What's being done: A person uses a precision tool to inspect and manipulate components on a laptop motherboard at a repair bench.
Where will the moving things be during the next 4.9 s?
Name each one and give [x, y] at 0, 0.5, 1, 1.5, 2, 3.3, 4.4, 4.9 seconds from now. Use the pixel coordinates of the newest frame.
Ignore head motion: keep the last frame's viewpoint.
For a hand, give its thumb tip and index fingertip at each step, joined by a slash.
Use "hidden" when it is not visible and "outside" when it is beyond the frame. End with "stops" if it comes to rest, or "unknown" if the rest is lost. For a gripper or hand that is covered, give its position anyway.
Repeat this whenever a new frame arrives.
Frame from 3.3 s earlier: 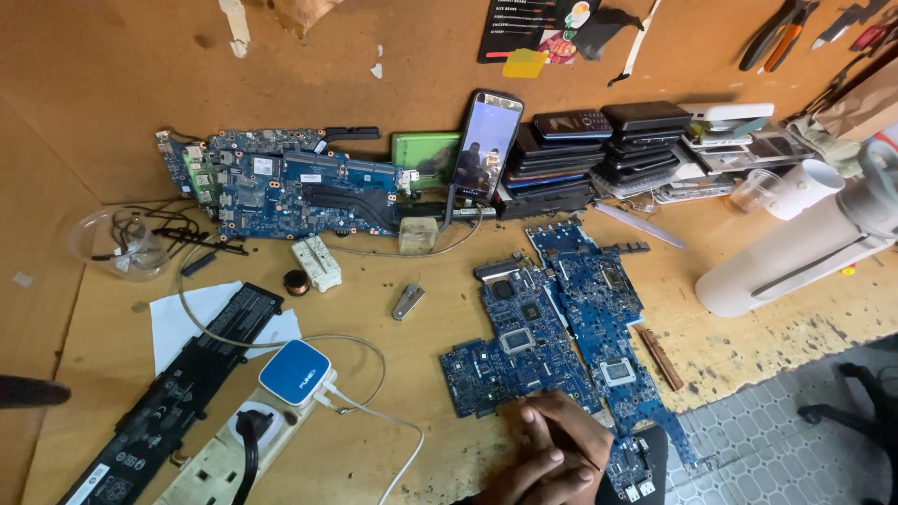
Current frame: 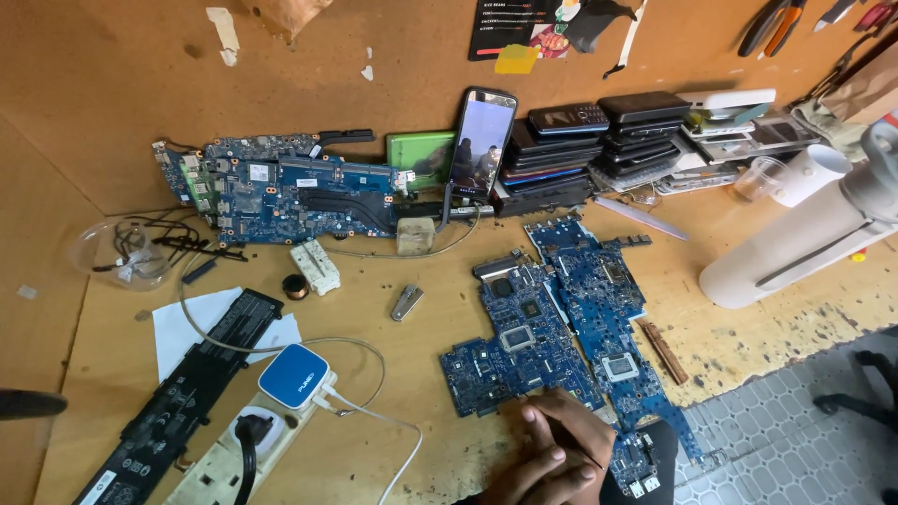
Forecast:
right hand: [551, 420]/[516, 418] [547, 419]/[521, 418] [552, 432]/[525, 418] [564, 444]/[524, 420] [555, 439]/[527, 425] [562, 437]/[519, 431] [553, 437]/[526, 423] [553, 433]/[525, 421]

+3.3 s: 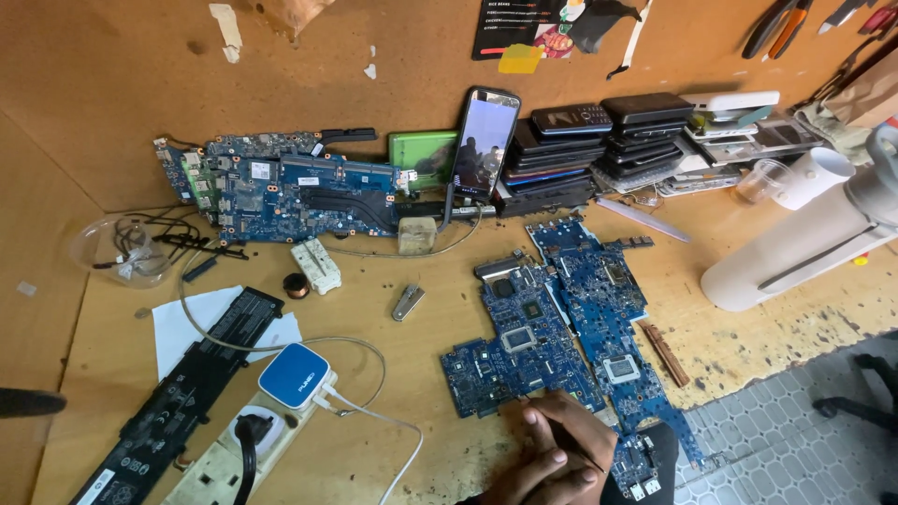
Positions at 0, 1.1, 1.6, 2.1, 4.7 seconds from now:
left hand: [586, 435]/[558, 413] [577, 428]/[558, 410] [584, 481]/[594, 454] [575, 428]/[556, 413] [606, 463]/[593, 429]

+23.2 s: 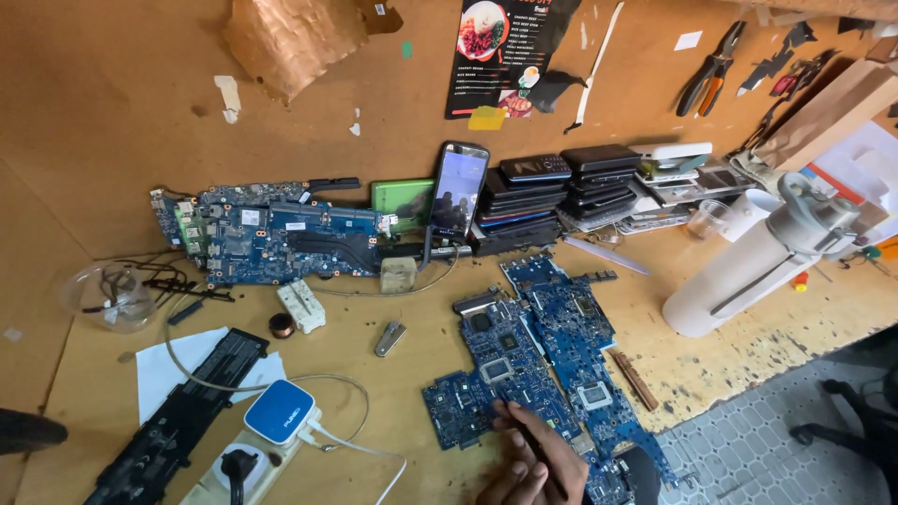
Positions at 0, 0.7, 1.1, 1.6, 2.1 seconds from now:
right hand: [537, 447]/[510, 407] [497, 447]/[499, 436] [496, 440]/[497, 426] [501, 447]/[503, 449] [495, 444]/[498, 451]

